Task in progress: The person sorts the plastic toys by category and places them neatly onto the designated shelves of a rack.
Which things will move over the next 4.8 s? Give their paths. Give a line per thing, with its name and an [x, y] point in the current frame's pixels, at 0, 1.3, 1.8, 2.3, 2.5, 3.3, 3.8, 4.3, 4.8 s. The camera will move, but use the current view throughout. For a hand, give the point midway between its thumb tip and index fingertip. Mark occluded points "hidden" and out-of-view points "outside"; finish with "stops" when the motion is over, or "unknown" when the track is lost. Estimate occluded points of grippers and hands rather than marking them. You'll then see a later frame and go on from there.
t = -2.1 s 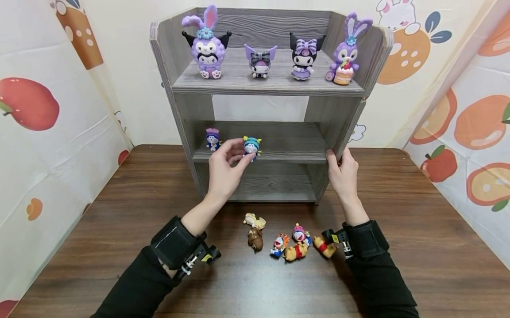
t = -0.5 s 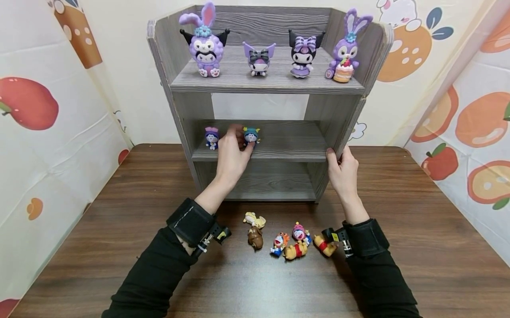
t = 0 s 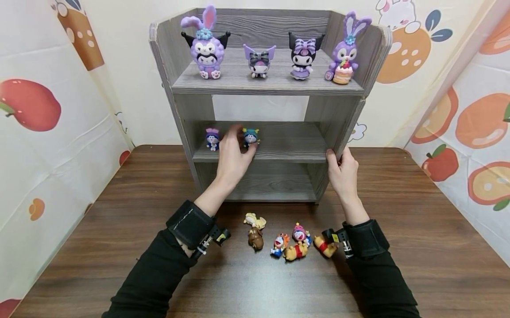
left hand: [249, 134] [185, 140] [195, 147] stops
right hand: [333, 148] [333, 149] [333, 149] [333, 148] [337, 142] [326, 157] [284, 193] [287, 223] [296, 235]

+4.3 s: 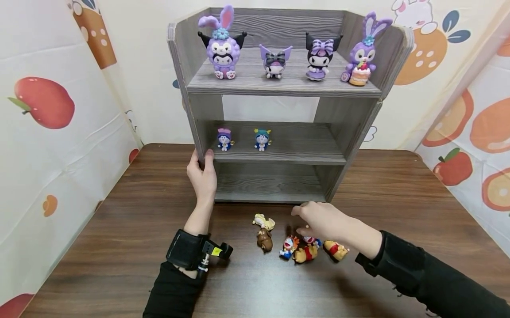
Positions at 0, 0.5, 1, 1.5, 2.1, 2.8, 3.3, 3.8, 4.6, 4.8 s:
Doraemon figure with magenta hat: [311, 239] [309, 236] [309, 233] [309, 213] [313, 173] [302, 143] stops
right hand: [297, 225] [306, 237] [309, 239] [305, 215] [312, 172] [301, 140] [296, 137] [297, 138] [309, 133] [309, 148]

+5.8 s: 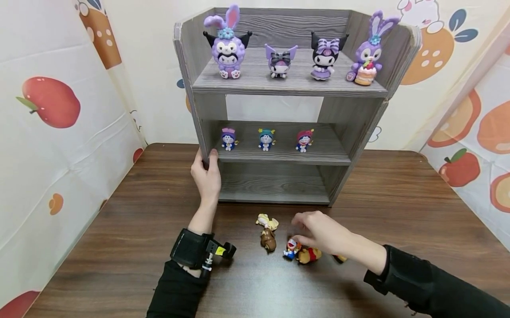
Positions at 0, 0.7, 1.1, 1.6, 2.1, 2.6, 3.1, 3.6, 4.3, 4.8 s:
Doraemon figure with orange mane: [292, 249] [293, 248] [293, 249] [297, 232] [293, 229] [295, 230] [295, 230] [302, 221] [341, 176] [345, 147]
right hand: [294, 235] [292, 241] [293, 245] [296, 231] [294, 231] [294, 233] [294, 233] [302, 224] [338, 179] [342, 146]

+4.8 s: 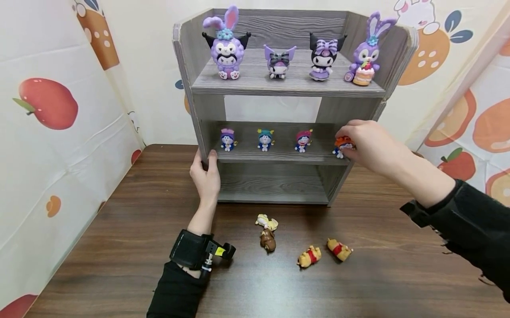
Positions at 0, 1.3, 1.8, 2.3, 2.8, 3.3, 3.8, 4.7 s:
Winnie the Pooh figure: [339, 250] [339, 250] [339, 250] [339, 250] [339, 250] [339, 250] [337, 249] [321, 226]
right hand: [341, 146] [337, 140] [333, 135] [325, 162] [324, 209] [324, 237] [329, 250] [318, 230]

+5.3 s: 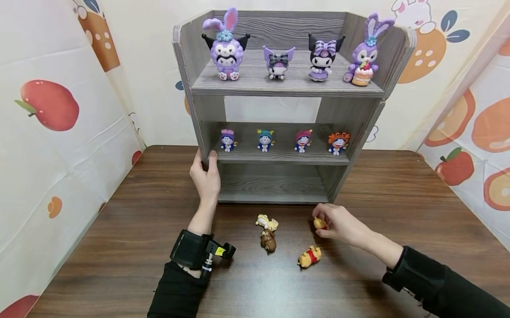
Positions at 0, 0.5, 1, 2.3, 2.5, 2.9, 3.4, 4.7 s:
Winnie the Pooh figure: [320, 223] [328, 230] [327, 233] [324, 229] [325, 230] [323, 230] [319, 218] [316, 187]
right hand: [316, 226] [323, 236] [327, 237] [322, 232] [323, 233] [324, 232] [321, 221] [317, 181]

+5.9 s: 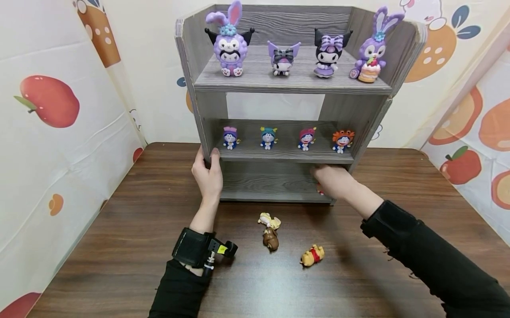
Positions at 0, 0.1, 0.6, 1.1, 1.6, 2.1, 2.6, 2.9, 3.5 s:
Winnie the Pooh figure: [312, 256] [312, 256] [312, 256] [308, 259] [304, 260] [307, 245] [311, 237] [314, 239] [314, 241]
right hand: [318, 183] [317, 185] [309, 231] [312, 267] [309, 260] [304, 252] [309, 243] [311, 244] [315, 243]

